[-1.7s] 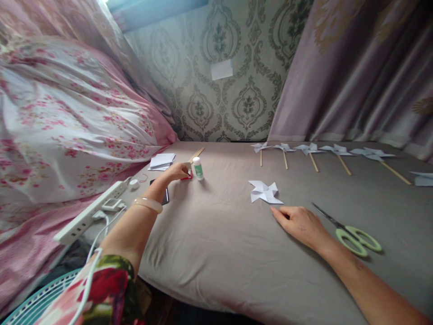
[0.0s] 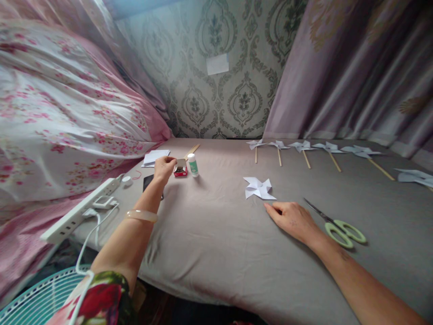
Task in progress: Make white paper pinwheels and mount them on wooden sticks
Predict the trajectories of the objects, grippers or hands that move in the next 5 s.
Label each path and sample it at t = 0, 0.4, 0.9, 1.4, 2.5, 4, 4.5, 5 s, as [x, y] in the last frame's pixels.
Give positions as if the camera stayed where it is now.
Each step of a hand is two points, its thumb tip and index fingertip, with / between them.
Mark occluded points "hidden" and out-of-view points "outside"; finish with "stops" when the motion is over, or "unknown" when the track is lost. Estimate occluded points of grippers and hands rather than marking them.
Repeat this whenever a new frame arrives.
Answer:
white paper pinwheel: [258, 188] [258, 188] [258, 188] [258, 188] [260, 187] [261, 179] [262, 182] [263, 182]
small metal pin: [176, 160] [214, 168] [256, 185] [267, 195] hidden [265, 177] [266, 181] [268, 181]
left hand: [178, 161]/[179, 162] [213, 169]/[211, 166] [258, 188]/[255, 186] [272, 197]/[263, 191] [254, 183]/[248, 186] [262, 179]/[258, 181] [263, 183]/[261, 183] [265, 185]/[263, 184]
right hand: [265, 204]/[275, 221] [267, 200]/[272, 212] [274, 195]/[269, 193] [269, 196]/[267, 196] [271, 210]/[262, 211] [268, 179]/[264, 181] [268, 183]/[266, 185] [270, 183]/[267, 185]

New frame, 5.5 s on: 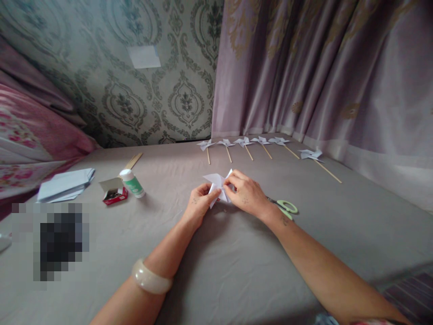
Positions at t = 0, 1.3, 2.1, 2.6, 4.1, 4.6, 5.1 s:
white paper pinwheel: [219, 188] [218, 189] [218, 189] [212, 185] [204, 181] [205, 181] [210, 177]
small metal pin: [224, 184] hidden hidden [231, 179] hidden hidden [215, 219]
left hand: [223, 190]/[220, 191] [220, 193]/[222, 190] [222, 191]/[221, 191] [213, 186]/[213, 186] [206, 183]/[204, 184] [206, 182]/[205, 184] [209, 182]/[209, 184]
right hand: [227, 186]/[225, 188] [225, 187]/[223, 189] [226, 187]/[225, 188] [231, 182]/[228, 184] [212, 225]/[212, 222] [214, 223]/[209, 221] [217, 220]/[208, 221]

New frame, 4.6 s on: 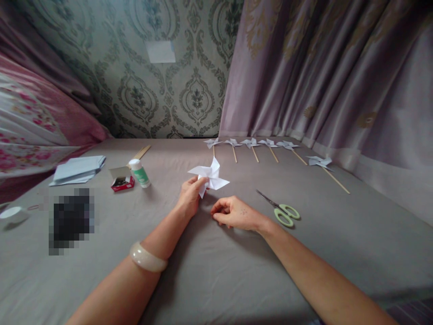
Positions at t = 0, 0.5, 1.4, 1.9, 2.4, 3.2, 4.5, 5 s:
white paper pinwheel: [209, 177] [214, 174] [206, 176] [206, 176] [208, 176] [208, 177] [222, 179] [222, 179]
left hand: [210, 179]/[208, 180] [213, 178]/[213, 180] [207, 178]/[206, 180] [207, 179]/[206, 180] [208, 179]/[206, 181] [209, 179]/[207, 181] [224, 184]/[224, 185] [225, 183]/[224, 186]
right hand: [214, 219]/[210, 216] [218, 216]/[208, 216] [221, 220]/[215, 222] [217, 217]/[212, 222] [218, 218]/[216, 222] [222, 215]/[221, 219] [226, 183]/[225, 184] [226, 183]/[226, 184]

